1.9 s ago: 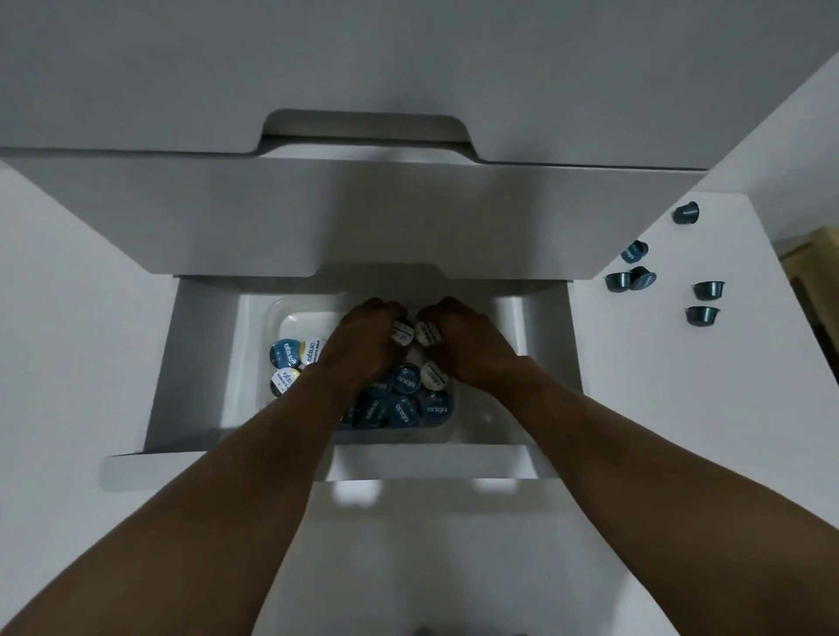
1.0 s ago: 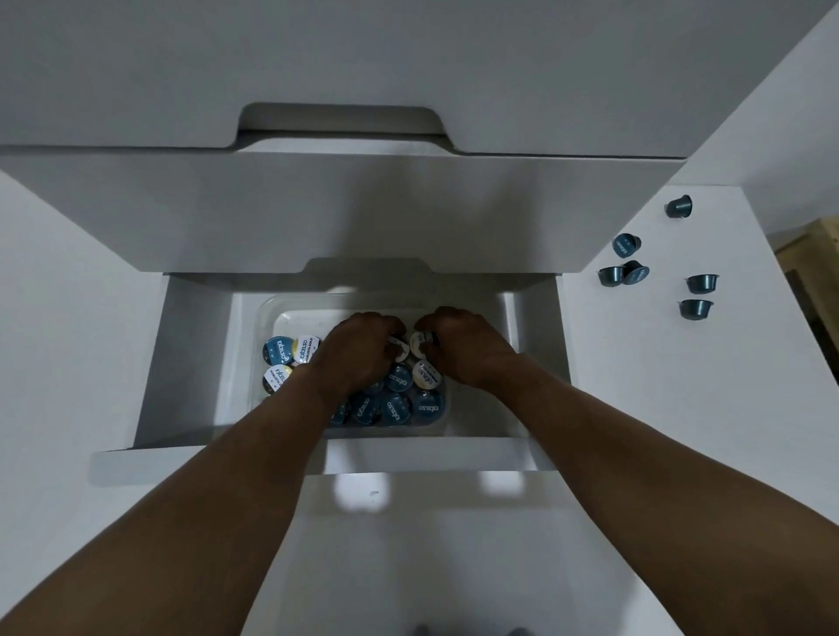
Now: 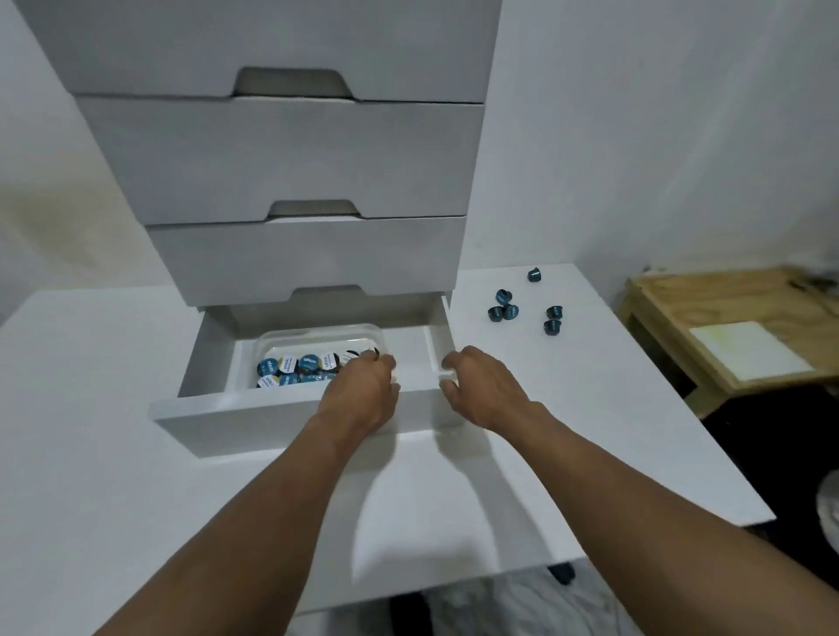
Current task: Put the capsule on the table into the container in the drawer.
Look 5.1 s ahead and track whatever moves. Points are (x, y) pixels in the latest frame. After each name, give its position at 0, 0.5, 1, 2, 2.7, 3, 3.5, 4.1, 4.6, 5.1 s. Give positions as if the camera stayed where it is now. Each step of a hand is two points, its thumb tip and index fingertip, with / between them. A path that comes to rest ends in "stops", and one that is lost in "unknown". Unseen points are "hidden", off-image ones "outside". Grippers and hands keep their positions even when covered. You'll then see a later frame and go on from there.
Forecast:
teal coffee capsule: (552, 327) (552, 327) (552, 327) (543, 319) (549, 313) (567, 307) (586, 337) (419, 401) (301, 378) (268, 340)
teal capsule with white lid: (554, 312) (554, 312) (554, 312) (553, 309) (572, 305) (595, 302) (613, 331) (480, 378) (361, 356) (316, 331)
left hand: (395, 378)/(390, 364) (526, 354)/(515, 341) (606, 330)/(589, 323) (550, 310)/(543, 314) (556, 310)/(545, 306) (575, 308)/(562, 298) (594, 344)/(580, 330) (424, 414)/(410, 393) (308, 389)/(294, 368) (277, 344)/(262, 322)
right hand: (447, 377)/(447, 363) (579, 365)/(575, 348) (637, 332)/(628, 321) (556, 307)/(552, 307) (578, 309)/(569, 299) (604, 307)/(591, 296) (627, 339)/(604, 319) (487, 390)/(477, 366) (366, 369)/(358, 346) (313, 340)/(310, 318)

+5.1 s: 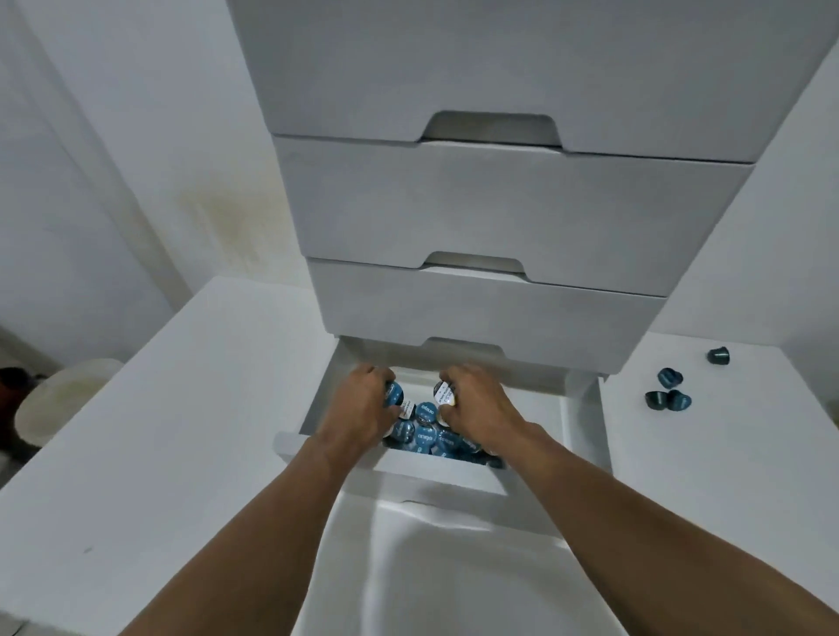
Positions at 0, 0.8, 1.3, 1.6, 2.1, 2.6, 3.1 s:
teal capsule with white lid: (444, 393) (417, 380) (416, 383) (415, 383) stops
left hand: (403, 403)/(392, 373) (388, 388)/(393, 369) (390, 384)/(394, 369) (390, 385)/(393, 373) (382, 382)/(390, 376) stops
right hand: (440, 406)/(441, 378) (415, 389)/(419, 363) (409, 388)/(421, 374) (414, 390)/(422, 379) (420, 389)/(422, 381) (413, 383)/(416, 380) (400, 399)/(413, 381)

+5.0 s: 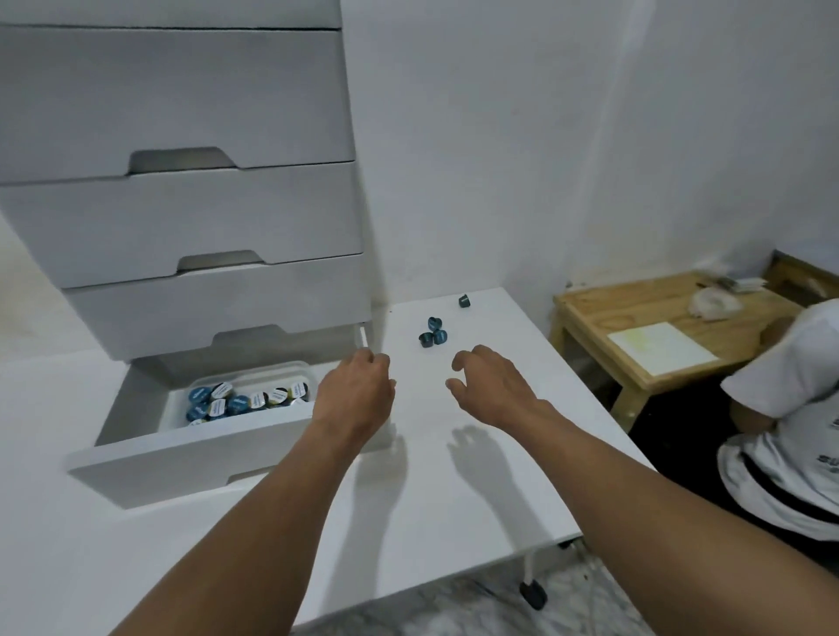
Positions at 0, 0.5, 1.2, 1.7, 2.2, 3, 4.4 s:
teal capsule with white lid: (426, 340) (426, 340) (426, 340) (431, 339) (428, 345) (447, 320) (289, 414)
teal coffee capsule: (439, 337) (439, 337) (439, 337) (438, 338) (451, 338) (480, 313) (346, 380)
left hand: (388, 375)/(379, 368) (496, 334)/(483, 325) (440, 320)/(432, 317) (432, 329)/(428, 329) (431, 334)/(426, 337) (452, 317)/(445, 304) (291, 429)/(282, 403)
right hand: (454, 376)/(459, 364) (538, 329)/(538, 324) (466, 318)/(463, 314) (438, 329)/(433, 332) (453, 332)/(449, 335) (485, 311)/(481, 304) (353, 391)/(344, 377)

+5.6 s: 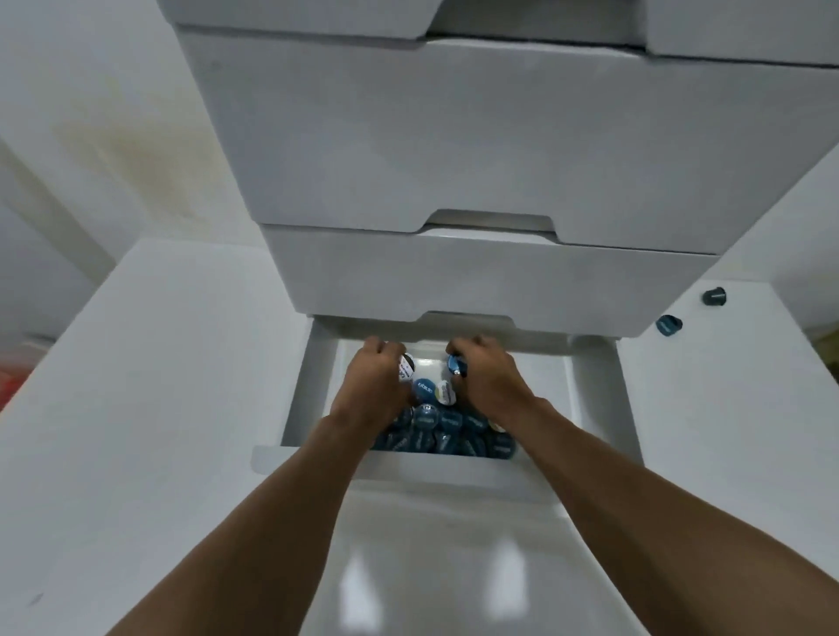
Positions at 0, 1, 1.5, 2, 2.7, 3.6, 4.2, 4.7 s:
teal capsule with white lid: (405, 367) (430, 367) stops
left hand: (412, 381)/(403, 349) (430, 372)/(422, 348) (422, 367)/(422, 354) (411, 367)/(417, 360) (420, 365)/(420, 351) (480, 448)/(463, 427) (755, 493)/(717, 457) outside
right hand: (457, 376)/(450, 353) (447, 373)/(457, 362) (454, 371)/(456, 367) (451, 367)/(451, 366) (458, 368)/(459, 360) (533, 455)/(541, 428) (820, 513)/(807, 473) outside

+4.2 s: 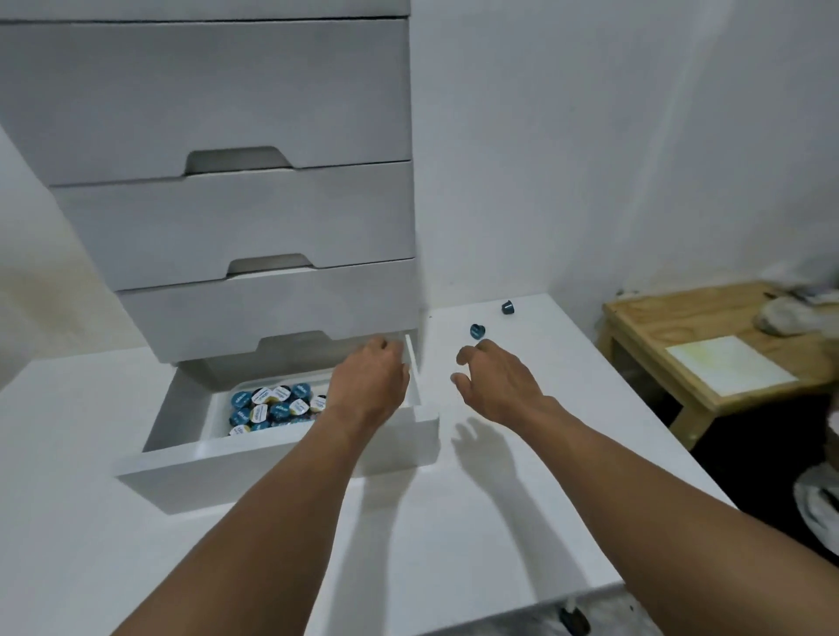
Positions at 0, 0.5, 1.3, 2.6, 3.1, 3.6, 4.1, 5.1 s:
teal coffee capsule: (477, 330) (477, 330) (477, 330) (484, 318) (486, 316) (514, 290) (528, 330) (275, 376)
teal coffee capsule: (507, 308) (507, 308) (507, 308) (504, 309) (516, 315) (542, 287) (565, 312) (331, 359)
left hand: (405, 360)/(394, 352) (548, 340)/(534, 338) (505, 323)/(497, 320) (487, 321)/(479, 316) (492, 321)/(483, 310) (519, 298)/(509, 285) (536, 343)/(520, 319) (274, 391)/(268, 369)
right hand: (459, 371)/(463, 357) (597, 334)/(593, 328) (541, 324)/(539, 321) (506, 312)/(504, 310) (520, 319)/(516, 313) (547, 291)/(543, 284) (570, 319)/(565, 310) (332, 370)/(329, 347)

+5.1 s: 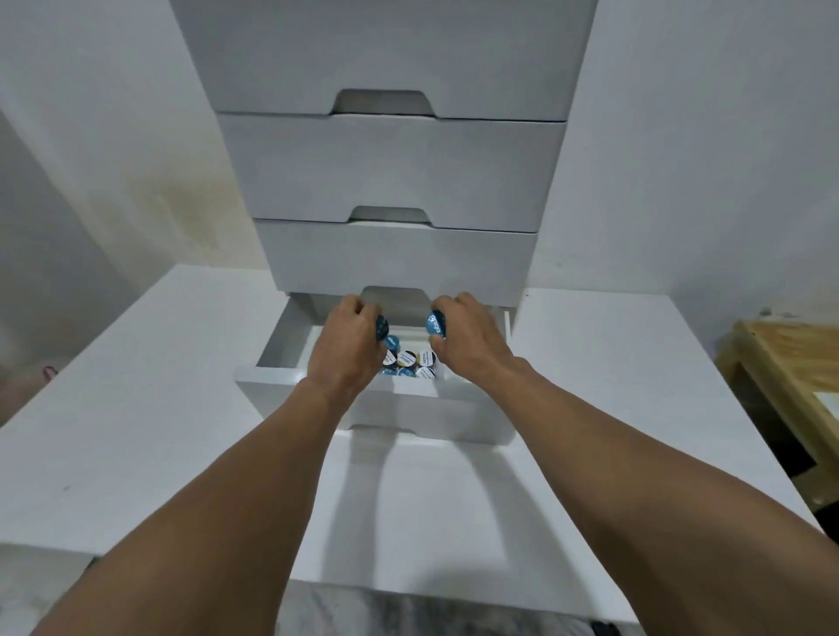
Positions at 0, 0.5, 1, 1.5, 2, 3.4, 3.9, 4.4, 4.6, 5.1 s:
teal coffee capsule: (380, 328) (381, 312) (388, 328) (405, 331) (407, 333) (409, 342) stops
teal coffee capsule: (435, 324) (413, 313) (414, 332) (425, 331) (426, 337) (425, 345) stops
left hand: (378, 343)/(376, 320) (387, 321)/(380, 301) (386, 336)/(388, 321) (403, 339)/(402, 318) (406, 337)/(405, 323) (407, 344)/(404, 337) (398, 341)/(404, 341) (397, 338)/(401, 334) (383, 340)/(387, 335) (344, 378)/(344, 371)
right hand: (435, 334)/(436, 311) (415, 321)/(415, 301) (416, 337)/(417, 328) (425, 339)/(426, 325) (425, 341)/(427, 328) (419, 344)/(425, 336) (424, 344)/(421, 346) (428, 335)/(426, 336) (427, 339)/(426, 339) (407, 382)/(414, 377)

